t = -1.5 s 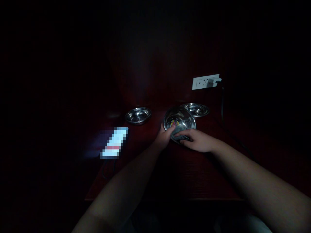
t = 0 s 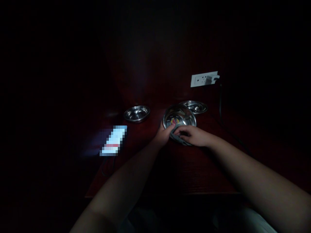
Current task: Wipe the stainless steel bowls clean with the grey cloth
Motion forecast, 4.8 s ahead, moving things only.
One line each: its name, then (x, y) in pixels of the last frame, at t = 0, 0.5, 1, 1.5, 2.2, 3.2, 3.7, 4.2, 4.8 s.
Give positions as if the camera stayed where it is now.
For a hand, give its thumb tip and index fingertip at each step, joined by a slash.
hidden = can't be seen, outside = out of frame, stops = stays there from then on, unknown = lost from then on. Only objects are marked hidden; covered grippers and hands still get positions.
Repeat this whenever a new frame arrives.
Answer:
grey cloth: (179, 138) (179, 138) (179, 138) (179, 135) (183, 128) (180, 131) (180, 133) (180, 132) (181, 130)
right hand: (180, 137)/(174, 137) (179, 138)/(173, 137) (180, 151)/(173, 135) (181, 140)/(172, 136) (185, 136)/(177, 136) (184, 134)/(174, 131) (181, 137)/(171, 133) (183, 137)/(175, 136) (185, 134)/(180, 133)

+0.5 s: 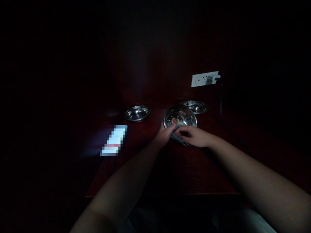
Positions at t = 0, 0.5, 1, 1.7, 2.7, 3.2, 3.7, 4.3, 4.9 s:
grey cloth: (180, 138) (179, 138) (179, 135) (183, 128) (181, 131) stops
right hand: (180, 138)/(173, 137) (180, 151)/(173, 135) (181, 140)/(172, 136) (185, 137)/(177, 136) (184, 134)/(174, 131) (181, 137)/(172, 133) (184, 137)/(175, 136) (185, 134)/(181, 133) (184, 137)/(178, 136)

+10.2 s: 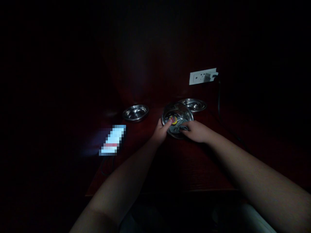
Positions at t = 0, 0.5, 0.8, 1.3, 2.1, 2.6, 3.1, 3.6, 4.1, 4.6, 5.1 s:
grey cloth: (181, 127) (179, 129) (180, 128) (179, 120) (177, 130) (179, 127) (179, 128) (180, 126) (177, 130) (178, 131) (180, 127)
right hand: (181, 131)/(178, 131) (177, 134)/(174, 135) (178, 131)/(177, 133) (179, 127)/(174, 121) (176, 134)/(173, 137) (179, 131)/(179, 134) (177, 131)/(175, 134) (179, 131)/(179, 134) (177, 132)/(175, 135) (177, 132)/(176, 135) (178, 130)/(179, 134)

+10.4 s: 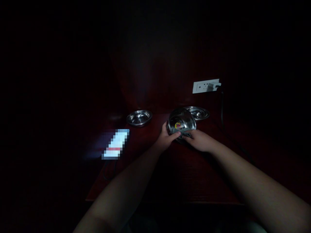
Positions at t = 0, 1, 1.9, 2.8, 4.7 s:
stainless steel bowl with sticker: (181, 125) (181, 126) (186, 131) (180, 128) (176, 125)
grey cloth: (185, 134) (184, 133) (184, 128) (180, 138) (177, 135)
left hand: (180, 133)/(171, 121) (176, 131)/(170, 123) (180, 131)/(181, 128) (174, 128)/(173, 124) (167, 125)/(168, 124)
right hand: (183, 137)/(180, 137) (184, 137)/(183, 139) (184, 139)/(175, 130) (182, 143)/(181, 142) (183, 137)/(181, 139)

